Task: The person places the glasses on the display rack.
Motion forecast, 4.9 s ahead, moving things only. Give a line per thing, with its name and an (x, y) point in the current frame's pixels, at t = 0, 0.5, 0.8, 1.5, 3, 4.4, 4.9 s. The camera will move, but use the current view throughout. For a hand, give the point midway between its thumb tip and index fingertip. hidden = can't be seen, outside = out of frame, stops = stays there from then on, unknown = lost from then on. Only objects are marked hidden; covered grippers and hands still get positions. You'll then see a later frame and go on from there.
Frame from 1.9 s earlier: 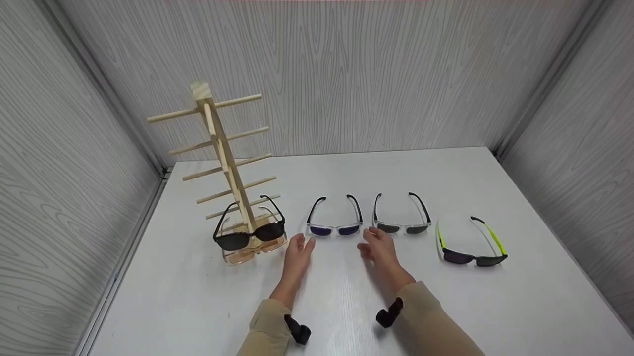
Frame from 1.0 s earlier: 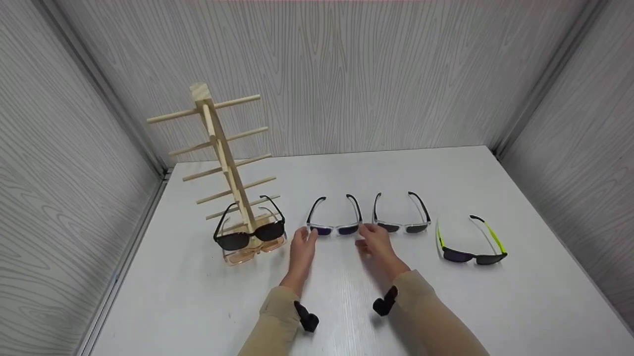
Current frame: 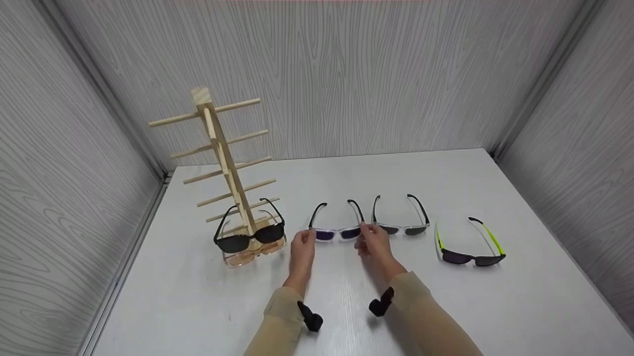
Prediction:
clear-framed sunglasses with blue lenses: (337, 232) (338, 236) (338, 237) (343, 239) (347, 242) (337, 233) (321, 230)
left hand: (309, 226) (308, 229) (308, 229) (312, 229) (313, 234) (299, 230) (280, 231)
right hand: (356, 221) (358, 225) (359, 223) (364, 225) (370, 224) (360, 209) (343, 205)

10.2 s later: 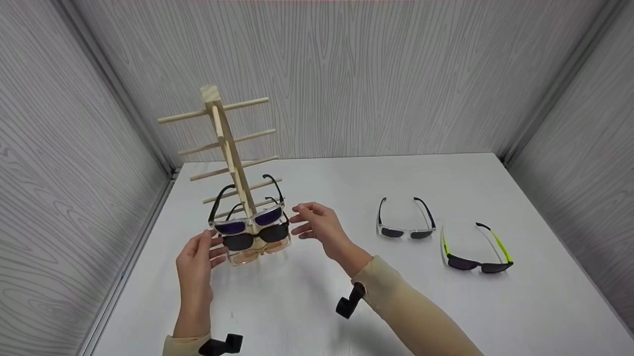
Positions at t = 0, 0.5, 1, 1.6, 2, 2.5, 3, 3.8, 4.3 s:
left hand: (209, 225) (215, 232) (228, 237) (248, 244) (259, 247) (272, 252) (287, 256) (319, 254) (335, 247)
right hand: (291, 204) (299, 212) (308, 221) (321, 229) (333, 233) (348, 241) (365, 247) (397, 248) (420, 247)

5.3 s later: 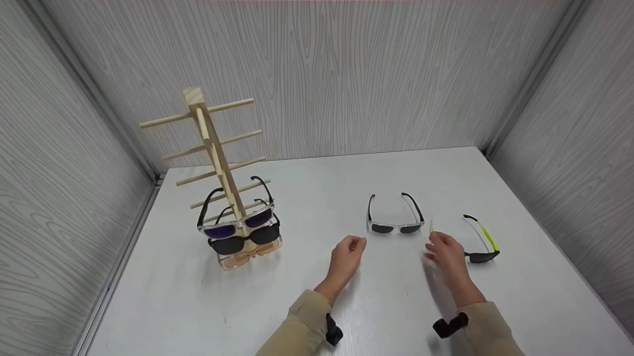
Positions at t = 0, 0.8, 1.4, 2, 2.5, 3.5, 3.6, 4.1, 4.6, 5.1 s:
clear-framed sunglasses with gray lenses: (396, 227) (396, 227) (396, 227) (397, 227) (395, 227) (392, 230) (391, 229) (390, 228) (386, 228) (382, 234)
left hand: (360, 234) (362, 219) (362, 218) (366, 217) (369, 216) (362, 218) (362, 219) (361, 217) (355, 215) (350, 220)
right hand: (428, 227) (423, 221) (419, 215) (416, 216) (413, 216) (410, 218) (410, 218) (409, 217) (406, 215) (402, 221)

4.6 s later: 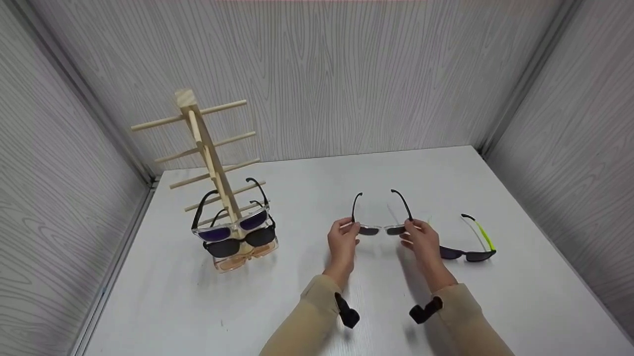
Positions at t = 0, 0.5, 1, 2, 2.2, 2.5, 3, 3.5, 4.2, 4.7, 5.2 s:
clear-framed sunglasses with gray lenses: (382, 228) (378, 234) (374, 238) (362, 242) (359, 243) (356, 243) (352, 241) (346, 236) (335, 228) (326, 223) (308, 218)
left hand: (351, 216) (346, 221) (342, 226) (327, 233) (325, 235) (320, 234) (315, 234) (307, 230) (291, 225) (280, 222) (262, 220)
right hand: (402, 215) (398, 221) (395, 224) (382, 226) (379, 226) (376, 225) (372, 222) (367, 215) (355, 204) (345, 198) (327, 191)

